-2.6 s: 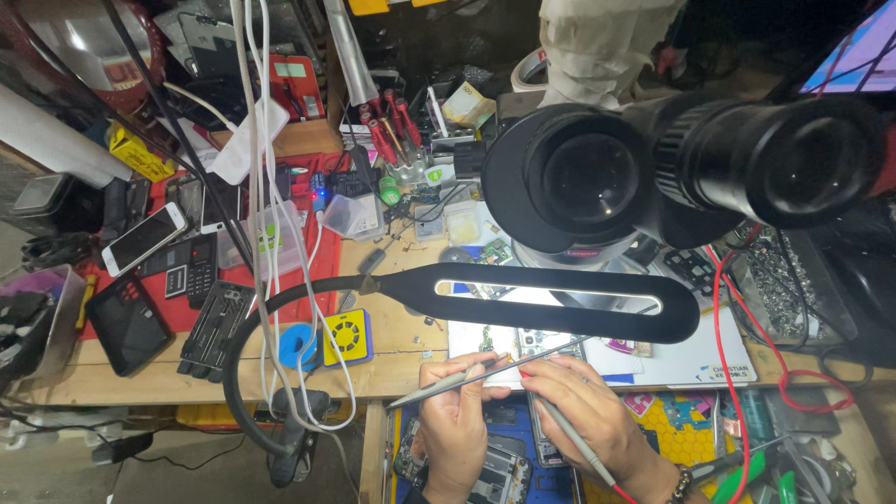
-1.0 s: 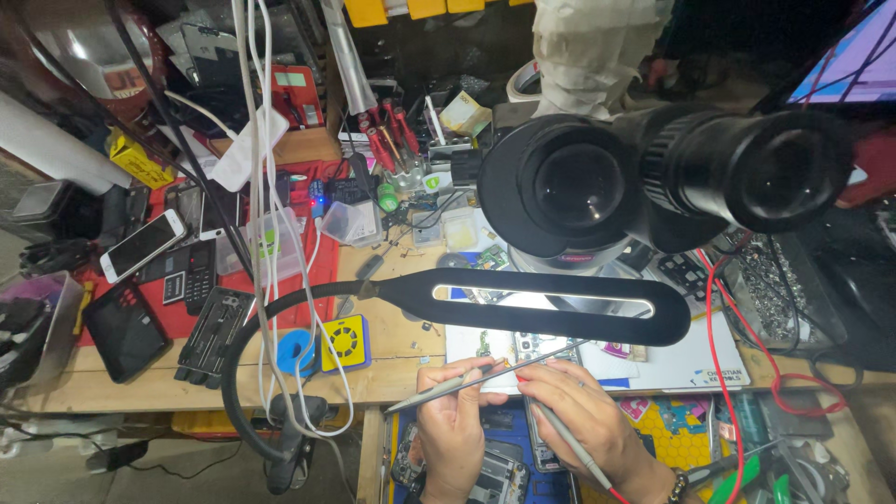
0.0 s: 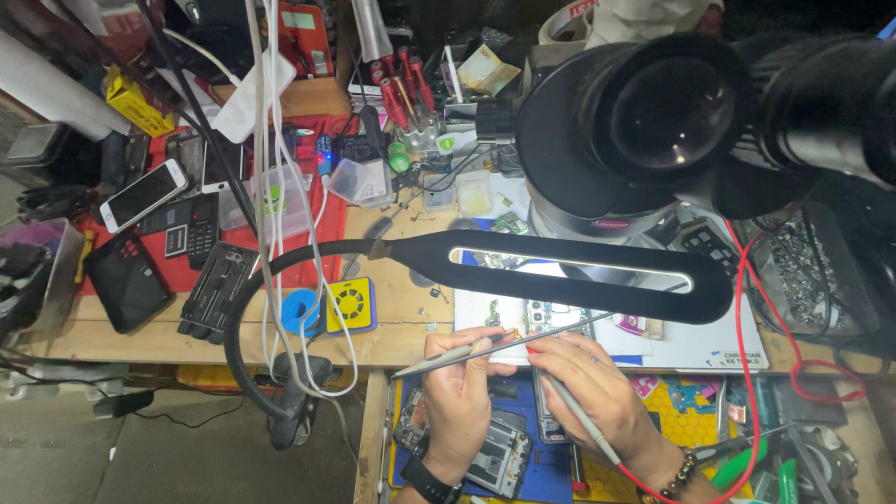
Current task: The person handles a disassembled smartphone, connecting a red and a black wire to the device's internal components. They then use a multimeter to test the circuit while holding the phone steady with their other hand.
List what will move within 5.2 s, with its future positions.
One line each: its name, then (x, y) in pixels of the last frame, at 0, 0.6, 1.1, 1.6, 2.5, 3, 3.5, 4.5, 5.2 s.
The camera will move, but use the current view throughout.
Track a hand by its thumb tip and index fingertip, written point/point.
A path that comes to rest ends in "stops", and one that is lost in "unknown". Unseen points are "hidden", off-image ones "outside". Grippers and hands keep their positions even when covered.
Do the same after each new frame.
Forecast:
left hand: (484, 341)/(479, 338) (484, 342)/(478, 340) (483, 344)/(476, 340) (480, 346)/(470, 342) (475, 350)/(460, 344) (476, 349)/(461, 345) (485, 344)/(477, 339) stops

